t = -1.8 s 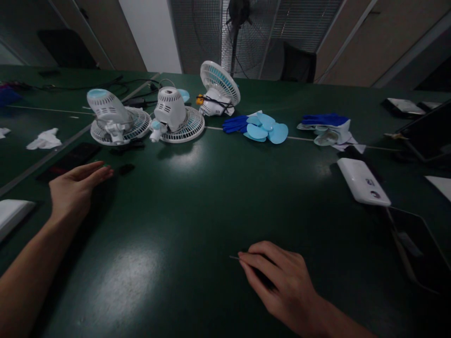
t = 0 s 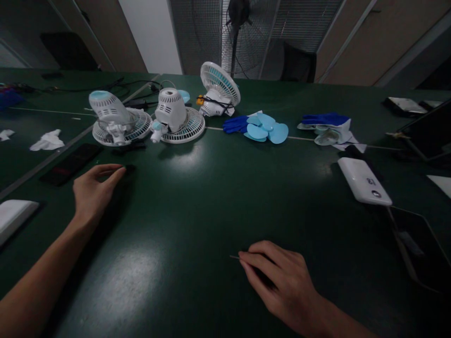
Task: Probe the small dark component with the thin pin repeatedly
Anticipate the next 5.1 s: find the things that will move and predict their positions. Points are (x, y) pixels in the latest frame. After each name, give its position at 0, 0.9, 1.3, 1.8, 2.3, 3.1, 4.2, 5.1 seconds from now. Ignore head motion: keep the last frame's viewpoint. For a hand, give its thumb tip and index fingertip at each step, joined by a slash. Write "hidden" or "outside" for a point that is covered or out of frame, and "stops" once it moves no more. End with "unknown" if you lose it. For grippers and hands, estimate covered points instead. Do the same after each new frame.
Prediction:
small black plastic component: (129, 169) (134, 169) (135, 168) (135, 168) (136, 169) (144, 177) (223, 248) (222, 247)
tiny green circuit board: hidden (132, 167) (132, 168) hidden hidden hidden (227, 248) (225, 249)
left hand: (126, 171)/(119, 167) (133, 171)/(129, 165) (133, 171)/(128, 166) (134, 176)/(133, 165) (135, 173)/(133, 168) (147, 177)/(144, 177) (225, 255)/(233, 248) (227, 256)/(232, 248)

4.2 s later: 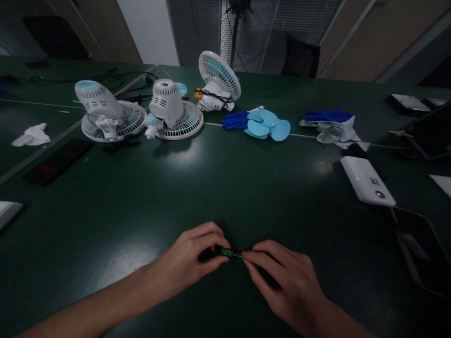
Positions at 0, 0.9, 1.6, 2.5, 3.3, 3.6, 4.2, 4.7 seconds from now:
small black plastic component: (223, 252) (221, 251) (223, 255) (138, 174) stops
left hand: (225, 261)/(233, 253) (227, 262)/(232, 253) (228, 266)/(234, 257) (138, 180)/(141, 171) (124, 193)/(121, 185) (123, 191)/(117, 185) (113, 182)/(112, 176) (112, 177)/(112, 170)

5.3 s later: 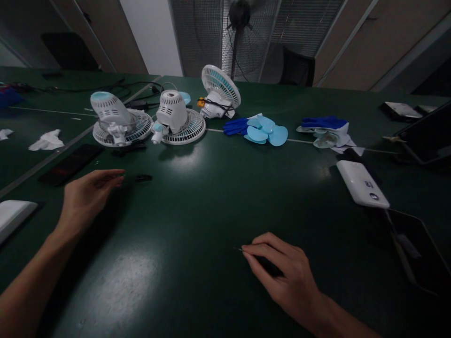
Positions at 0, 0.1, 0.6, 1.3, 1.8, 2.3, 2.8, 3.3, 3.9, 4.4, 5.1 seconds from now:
thin metal pin tool: (239, 250) (239, 250) (239, 249) (239, 249) (239, 250) (239, 249) (243, 253) (241, 253) (238, 254) (241, 246) (249, 257)
small black plastic component: (144, 178) (144, 178) (145, 177) (146, 177) (143, 179) (213, 235) (225, 248) (226, 249) (225, 251) (228, 251) (235, 229)
tiny green circuit board: hidden hidden (142, 176) (143, 176) (142, 177) (216, 235) (232, 249) (232, 250) (232, 251) (244, 217) hidden
left hand: (123, 182)/(122, 173) (122, 181)/(122, 172) (143, 179)/(142, 173) (143, 180)/(141, 172) (143, 179)/(139, 177) (215, 240)/(219, 235) (229, 260)/(236, 246) (230, 258)/(235, 251) (230, 259)/(233, 253) (229, 260)/(236, 250) (230, 234)/(236, 230)
right hand: (251, 253)/(242, 251) (251, 253)/(242, 251) (250, 253)/(242, 251) (251, 253)/(241, 251) (251, 253)/(242, 251) (251, 253)/(242, 252) (256, 258)/(246, 255) (254, 258)/(245, 256) (248, 259)/(238, 255) (254, 250)/(246, 248) (275, 260)/(248, 249)

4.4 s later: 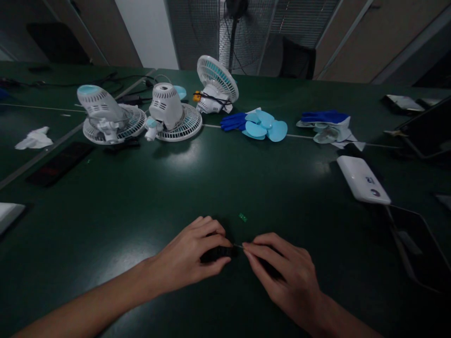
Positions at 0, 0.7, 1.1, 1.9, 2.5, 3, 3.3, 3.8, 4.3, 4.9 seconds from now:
thin metal pin tool: (240, 247) (248, 259) (250, 260) (250, 265) (248, 264) stops
small black plastic component: (226, 252) (234, 229) (136, 181) (131, 181) (132, 182) (132, 182) (132, 182) (134, 182) (133, 182) (130, 185)
left hand: (227, 261)/(234, 251) (228, 235)/(235, 230) (135, 190)/(141, 175) (119, 181)/(122, 175) (124, 177)/(123, 169) (134, 183)/(137, 175) (134, 182)/(137, 176) (131, 183)/(137, 176) (130, 185)/(134, 179) (133, 185)/(135, 174)
right hand: (253, 251)/(244, 249) (274, 262)/(246, 250) (276, 266)/(247, 241) (277, 266)/(247, 245) (273, 264)/(245, 249) stops

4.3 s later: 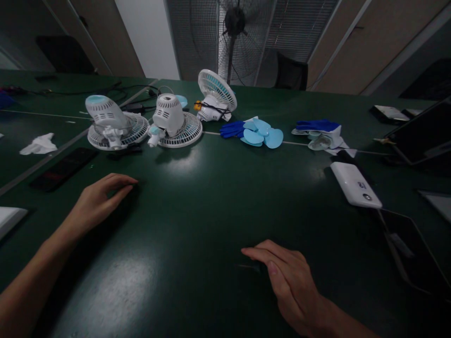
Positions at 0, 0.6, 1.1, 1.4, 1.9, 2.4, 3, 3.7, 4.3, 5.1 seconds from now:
thin metal pin tool: (245, 267) (244, 266) (245, 267) (244, 266) (245, 267) (244, 267) (244, 268) (245, 255) (239, 250) (236, 254)
small black plastic component: (135, 187) (132, 189) (128, 189) (130, 189) (131, 189) (131, 188) (133, 185) (152, 193) (222, 247) (222, 251)
tiny green circuit board: hidden hidden hidden hidden hidden hidden hidden (153, 191) (226, 248) (227, 253)
left hand: (132, 189)/(136, 183) (135, 189)/(137, 179) (134, 189)/(132, 177) (134, 190)/(131, 177) (134, 187)/(131, 179) (133, 188)/(130, 183) (134, 184)/(131, 180) (156, 194)/(155, 188) (220, 255)/(236, 233) (225, 257)/(229, 250)
right hand: (268, 265)/(243, 254) (268, 265)/(243, 255) (268, 266)/(243, 254) (267, 265)/(243, 255) (268, 265)/(243, 254) (267, 264)/(243, 254) (268, 265)/(244, 257) (262, 263)/(243, 254) (254, 258)/(242, 250) (248, 259)/(238, 256)

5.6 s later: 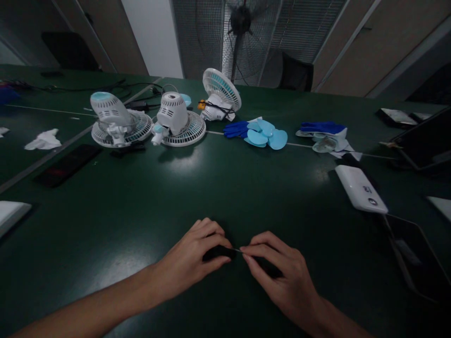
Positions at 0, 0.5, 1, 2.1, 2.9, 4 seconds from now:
small black plastic component: (225, 252) (195, 221) (130, 176) stops
left hand: (228, 259)/(232, 251) (191, 223)/(199, 218) (126, 184)/(126, 172) (109, 173)/(106, 168) (120, 177)/(119, 171) (130, 176)/(125, 173)

